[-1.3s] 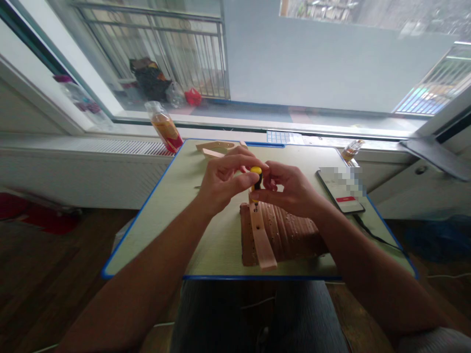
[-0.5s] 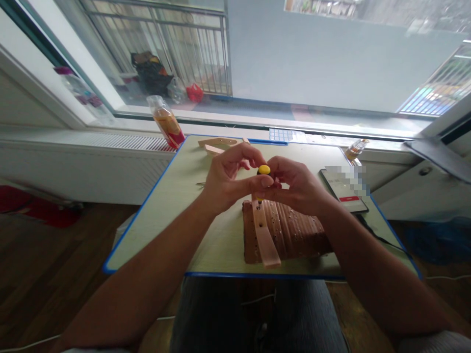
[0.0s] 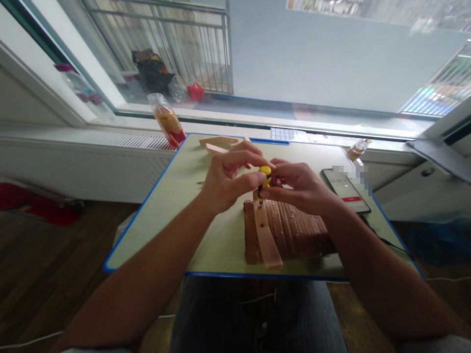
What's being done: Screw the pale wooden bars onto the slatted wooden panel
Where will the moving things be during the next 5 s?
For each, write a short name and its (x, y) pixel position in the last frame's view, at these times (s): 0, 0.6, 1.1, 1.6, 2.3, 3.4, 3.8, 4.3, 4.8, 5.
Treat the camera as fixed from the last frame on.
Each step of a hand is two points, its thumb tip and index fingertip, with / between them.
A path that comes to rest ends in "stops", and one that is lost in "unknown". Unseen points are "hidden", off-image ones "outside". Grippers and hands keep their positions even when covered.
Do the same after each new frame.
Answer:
yellow and black screwdriver: (263, 178) (267, 177) (267, 174) (271, 175) (270, 175) (270, 174) (266, 175) (272, 174) (268, 176) (267, 175)
left hand: (265, 177)/(272, 172) (271, 179)/(271, 168) (273, 184)/(267, 166) (276, 184)/(269, 168) (276, 186)/(267, 166) (275, 183)/(270, 167) (268, 177)/(270, 167) (278, 187)/(270, 164) (272, 180)/(273, 166) (272, 179)/(273, 167)
right hand: (260, 197)/(264, 192) (258, 201)/(263, 188) (257, 197)/(267, 183) (257, 198)/(272, 183) (258, 200)/(269, 183) (259, 200)/(271, 183) (261, 196)/(266, 191) (257, 199)/(273, 183) (264, 194)/(270, 191) (260, 199)/(271, 188)

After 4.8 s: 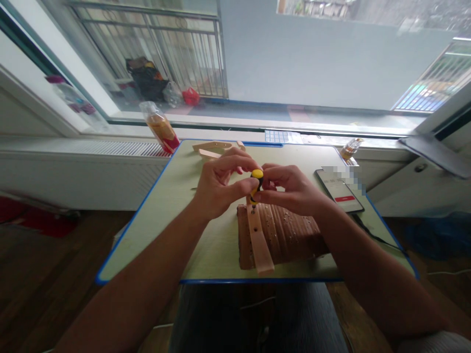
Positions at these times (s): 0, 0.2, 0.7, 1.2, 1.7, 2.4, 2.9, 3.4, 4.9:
left hand: (260, 186)/(261, 172) (260, 184)/(261, 173) (261, 186)/(259, 174) (263, 190)/(258, 172) (259, 184)/(260, 172) (263, 187)/(259, 174) (256, 182)/(261, 173) (264, 189)/(260, 171) (254, 190)/(254, 190)

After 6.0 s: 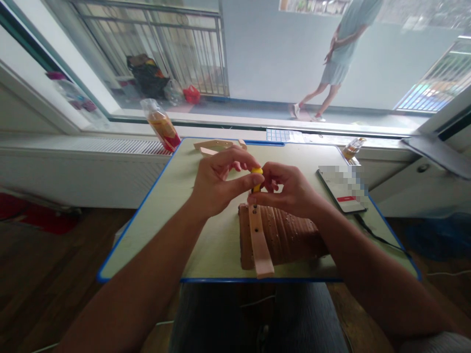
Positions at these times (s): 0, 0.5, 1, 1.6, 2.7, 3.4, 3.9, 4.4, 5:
left hand: (265, 185)/(259, 168) (253, 176)/(261, 166) (253, 188)/(254, 190) (255, 210)/(252, 201) (268, 180)/(262, 170) (269, 186)/(262, 174) (260, 179)/(265, 173) (263, 184)/(264, 173) (267, 187)/(263, 171)

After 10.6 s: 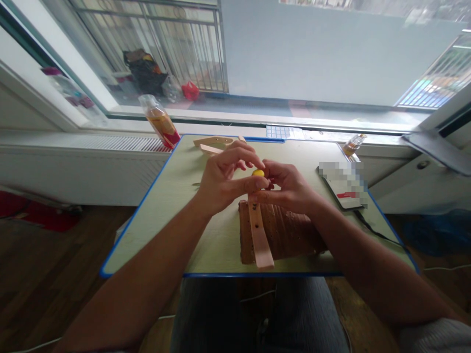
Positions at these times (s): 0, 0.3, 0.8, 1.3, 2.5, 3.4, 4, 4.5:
yellow and black screwdriver: (258, 179) (254, 182) (255, 180) (265, 167) (293, 171) (284, 194) (272, 197) (263, 197)
small dark screw: hidden hidden hidden hidden (252, 214) (261, 221) (260, 228) (257, 230)
left hand: (269, 189)/(264, 168) (265, 179)/(259, 170) (259, 171)/(268, 170) (190, 178)/(193, 177) (250, 222)/(253, 224) (258, 230)/(258, 227) (261, 230)/(257, 231) (259, 232)/(255, 235)
right hand: (250, 204)/(261, 188) (250, 202)/(254, 189) (250, 201)/(255, 190) (258, 180)/(258, 176) (278, 172)/(287, 176) (269, 201)/(278, 199) (258, 211)/(271, 207) (249, 212)/(260, 206)

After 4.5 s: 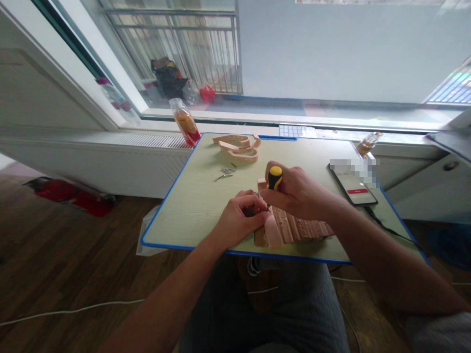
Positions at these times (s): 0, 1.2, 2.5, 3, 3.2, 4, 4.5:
left hand: (269, 214)/(266, 217) (273, 211)/(272, 208) (253, 177)/(257, 171) (288, 180)/(278, 167) (287, 178)/(275, 166) (271, 213)/(269, 210) (269, 217)/(267, 215)
right hand: (262, 194)/(272, 190) (262, 187)/(276, 187) (257, 194)/(271, 192) (258, 195)/(269, 195) (257, 200)/(268, 196) (255, 194)/(269, 196) (272, 189)/(272, 187)

